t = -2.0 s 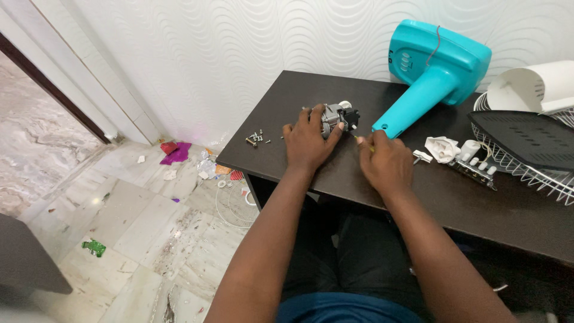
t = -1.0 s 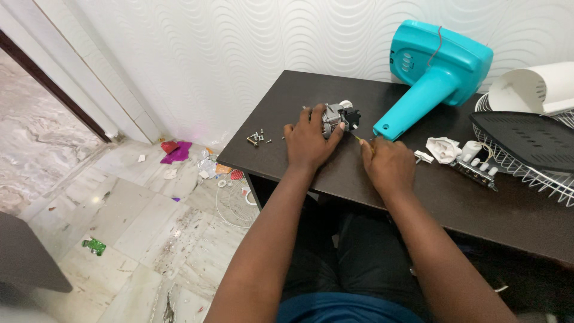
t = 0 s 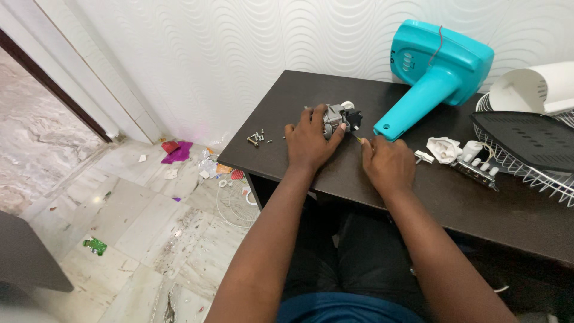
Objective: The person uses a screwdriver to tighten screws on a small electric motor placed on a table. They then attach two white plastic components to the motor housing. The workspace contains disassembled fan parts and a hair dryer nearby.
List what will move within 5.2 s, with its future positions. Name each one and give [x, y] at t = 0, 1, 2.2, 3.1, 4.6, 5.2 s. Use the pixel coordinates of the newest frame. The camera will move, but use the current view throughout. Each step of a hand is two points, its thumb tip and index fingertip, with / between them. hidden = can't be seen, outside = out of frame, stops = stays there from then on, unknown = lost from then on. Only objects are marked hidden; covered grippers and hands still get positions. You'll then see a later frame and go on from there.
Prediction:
yellow-handled screwdriver: [362, 141] [362, 140] [375, 132] [374, 133] [367, 142] [365, 143]
right hand: [363, 143]/[374, 147] [363, 144]/[373, 147] [372, 141]/[380, 132] [371, 137]/[381, 145] [365, 147]/[376, 141] [363, 151]/[372, 144]

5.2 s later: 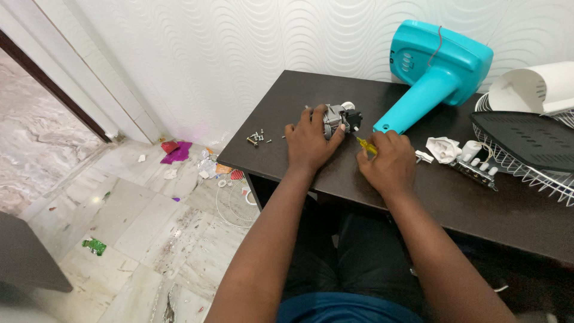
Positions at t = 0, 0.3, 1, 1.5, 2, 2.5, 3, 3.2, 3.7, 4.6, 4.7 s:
yellow-handled screwdriver: [365, 144] [365, 143] [365, 145] [364, 145] [364, 146] [364, 144] [383, 134] [394, 129] [387, 129] [381, 132] [378, 133]
left hand: [342, 128]/[321, 106] [342, 128]/[321, 106] [342, 128]/[322, 106] [342, 128]/[321, 105] [343, 128]/[322, 106] [344, 128]/[323, 105] [342, 137]/[320, 100] [339, 138]/[317, 99] [336, 139]/[333, 99] [333, 138]/[321, 99] [337, 141]/[323, 98]
right hand: [363, 152]/[372, 144] [363, 150]/[371, 142] [361, 148]/[372, 143] [361, 147]/[374, 150] [361, 149]/[373, 149] [363, 147]/[374, 151] [372, 138]/[378, 144] [383, 130]/[387, 144] [369, 143]/[384, 132] [366, 150]/[379, 140] [365, 151]/[377, 140]

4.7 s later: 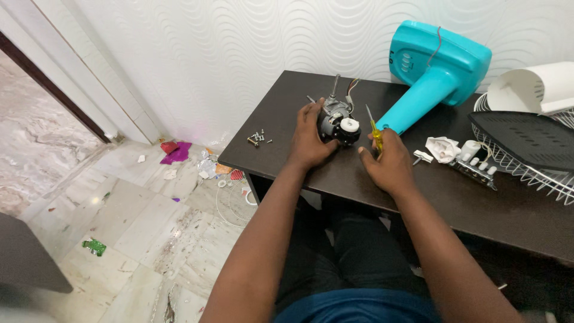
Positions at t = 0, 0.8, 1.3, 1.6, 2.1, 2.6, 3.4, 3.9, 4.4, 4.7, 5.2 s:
yellow-handled screwdriver: [376, 133] [376, 131] [377, 130] [373, 132] [380, 128] [386, 126] [376, 138] [379, 133] [365, 142] [358, 146] [358, 146]
left hand: [335, 141]/[321, 99] [354, 151]/[332, 102] [350, 136]/[332, 102] [344, 125]/[328, 105] [354, 136]/[326, 101] [353, 144]/[333, 106] [355, 146]/[334, 111] [349, 140]/[326, 104] [346, 142]/[330, 106] stops
right hand: [362, 151]/[375, 140] [361, 152]/[373, 128] [365, 146]/[379, 137] [364, 146]/[374, 139] [369, 142]/[380, 139] [374, 140]/[387, 139] [371, 139]/[385, 130] [379, 146]/[389, 135] [370, 147]/[385, 142] [378, 145]/[400, 127] [375, 146]/[390, 126]

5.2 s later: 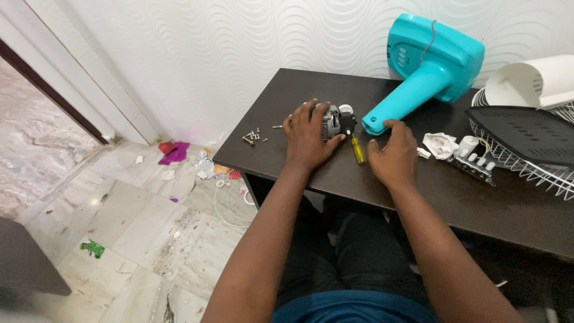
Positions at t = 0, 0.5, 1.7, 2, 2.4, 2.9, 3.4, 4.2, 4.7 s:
teal plastic fan stand: [428, 71] [422, 71] [377, 64] [382, 64] stops
white plastic pin-shaped knob: hidden [407, 105] [407, 105] [407, 105] [407, 105] [407, 103] [405, 102] [390, 110] [374, 119]
right hand: [373, 144]/[387, 123] [363, 139]/[379, 110] [368, 131]/[368, 103] [367, 134]/[367, 104] [382, 132]/[396, 108] [389, 118]/[403, 106] [393, 119]/[402, 114] [389, 137]/[389, 125] [373, 122]/[379, 117]

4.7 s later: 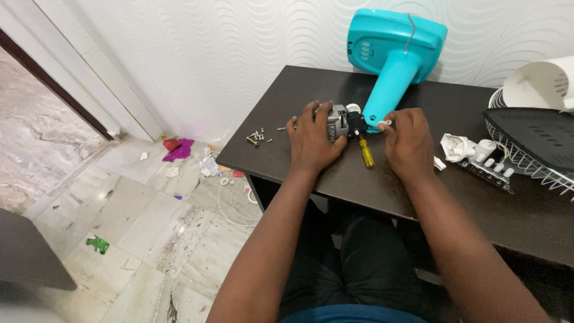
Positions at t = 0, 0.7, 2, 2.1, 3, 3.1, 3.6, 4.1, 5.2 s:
white plastic pin-shaped knob: [385, 124] [370, 134] [371, 129] [371, 129] [367, 129] [367, 129] [367, 128] [366, 129] [364, 132]
right hand: [383, 125]/[390, 120] [370, 139]/[375, 128] [374, 136]/[378, 124] [373, 135]/[378, 124] [366, 132]/[382, 138] [366, 132]/[381, 137] [371, 138]/[371, 128] [364, 140]/[367, 132] [369, 132]/[373, 125]

